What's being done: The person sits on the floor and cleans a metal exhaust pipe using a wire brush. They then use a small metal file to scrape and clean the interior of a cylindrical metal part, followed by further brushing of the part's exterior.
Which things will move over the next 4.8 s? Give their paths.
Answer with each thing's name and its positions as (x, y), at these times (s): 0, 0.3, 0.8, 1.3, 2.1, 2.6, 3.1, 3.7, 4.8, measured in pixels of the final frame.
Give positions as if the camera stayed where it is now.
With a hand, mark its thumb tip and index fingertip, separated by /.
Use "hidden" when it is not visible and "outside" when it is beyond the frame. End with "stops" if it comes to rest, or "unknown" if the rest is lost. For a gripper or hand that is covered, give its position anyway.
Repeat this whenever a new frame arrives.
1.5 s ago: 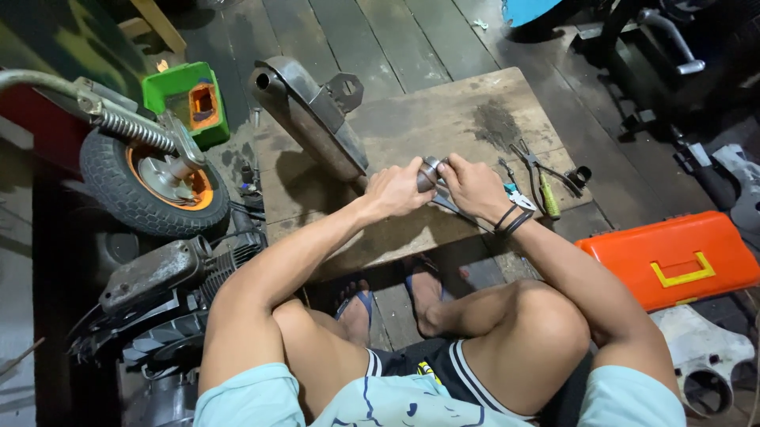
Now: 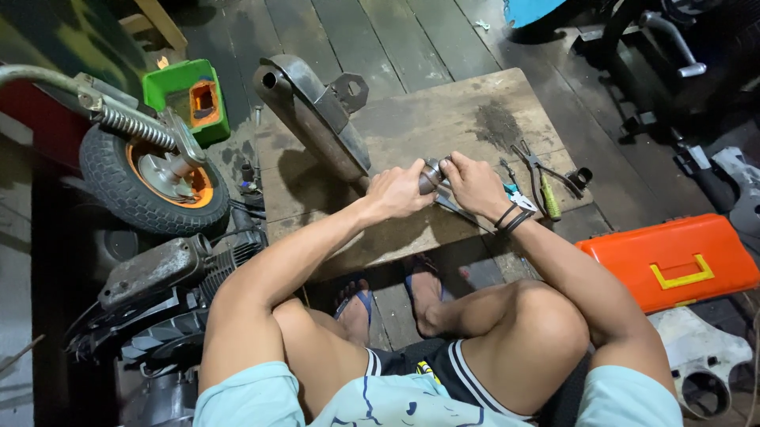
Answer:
small dark piece of sandpaper: (446, 160) (450, 162) (453, 167) (456, 161) (457, 164) (461, 163) (460, 164) (463, 165) (472, 162)
right hand: (448, 161)/(456, 179) (446, 165)/(457, 179) (440, 175)/(458, 178) (439, 175)/(453, 164) (440, 177)/(453, 166) (443, 175)/(456, 165) (441, 177)/(456, 168) (442, 173)/(461, 169) (457, 161)/(463, 153)

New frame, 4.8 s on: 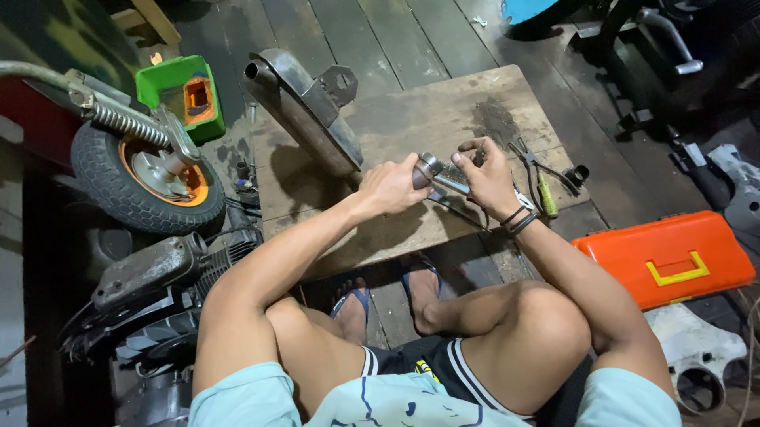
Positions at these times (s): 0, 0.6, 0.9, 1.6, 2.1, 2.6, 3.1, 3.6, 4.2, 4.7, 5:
metal exhaust pipe with muffler: (311, 117) (309, 118) (306, 119) (298, 125) (264, 167) (281, 187) (277, 199) (271, 198) (295, 190) stops
small dark piece of sandpaper: (473, 158) (477, 157) (467, 162) (465, 167) (462, 166) (460, 168) (462, 166) (457, 158) (439, 157) (409, 120) (400, 151)
left hand: (428, 191)/(414, 173) (427, 189)/(413, 170) (427, 189)/(412, 171) (427, 185)/(412, 166) (403, 128)/(369, 113) (413, 115)/(361, 107) (387, 113)/(356, 108) (358, 105)/(337, 110) (361, 109)/(356, 119) (395, 141)/(378, 134) (394, 147)/(378, 139)
right hand: (457, 157)/(463, 149) (460, 156)/(469, 157) (451, 171)/(458, 162) (450, 171)/(451, 166) (446, 174)/(448, 169) (444, 175)/(448, 172) (445, 174)/(447, 169) (446, 162)/(444, 156) (441, 161)/(432, 165) (411, 103)/(396, 100) (403, 143)/(390, 130)

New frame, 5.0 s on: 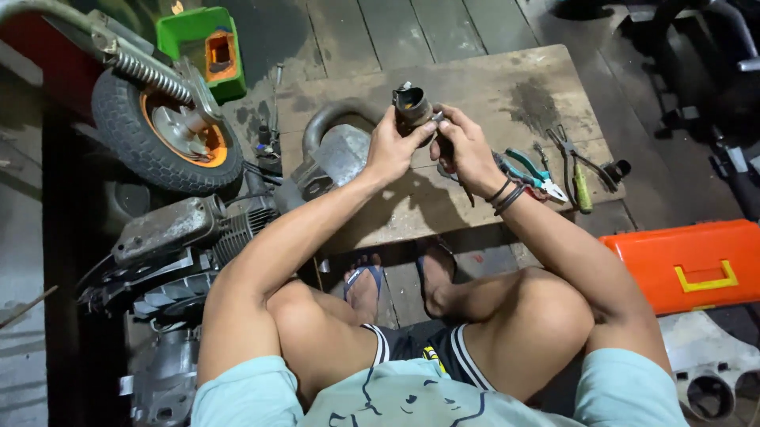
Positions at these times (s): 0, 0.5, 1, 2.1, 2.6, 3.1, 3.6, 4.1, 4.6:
metal exhaust pipe with muffler: (329, 166) (326, 166) (299, 179) (314, 173) stops
small dark piece of sandpaper: (442, 130) (440, 127) (410, 120) (406, 127) (404, 125) (403, 122) (405, 129) (412, 134) (414, 133)
left hand: (438, 126)/(419, 115) (440, 132)/(427, 115) (381, 112)/(382, 95) (414, 149)/(410, 127) (414, 148)/(410, 127) (414, 148)/(410, 126) (415, 155)/(411, 133) (415, 158)/(412, 134) (419, 162)/(412, 138)
right hand: (447, 123)/(433, 107) (448, 118)/(435, 97) (418, 131)/(419, 108) (419, 131)/(419, 120) (416, 130)/(415, 118) (415, 126)/(414, 114) (419, 127)/(401, 108) (427, 137)/(406, 119) (430, 136)/(407, 124)

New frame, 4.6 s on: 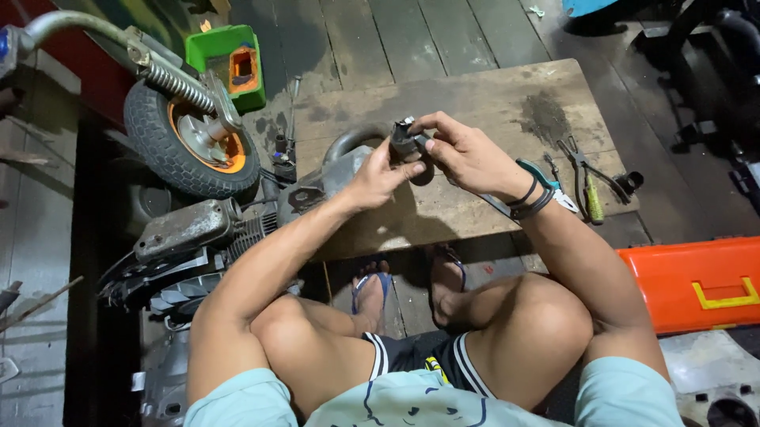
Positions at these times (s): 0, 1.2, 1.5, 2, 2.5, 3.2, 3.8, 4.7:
metal exhaust pipe with muffler: (324, 184) (323, 184) (324, 181) (330, 153) (327, 139) (327, 146) stops
small dark piece of sandpaper: (420, 140) (422, 140) (423, 140) (419, 115) (430, 123) (424, 131) stops
left hand: (426, 169)/(419, 145) (426, 168)/(422, 146) (428, 168)/(422, 145) (420, 143)/(419, 124) (431, 151)/(424, 122) (424, 149)/(418, 93) (425, 151)/(419, 97) (427, 156)/(423, 103)
right hand: (437, 143)/(414, 131) (435, 143)/(417, 131) (435, 143)/(419, 130) (427, 123)/(416, 104) (437, 132)/(425, 115) (433, 137)/(421, 112) (434, 138)/(421, 120) (439, 140)/(425, 131)

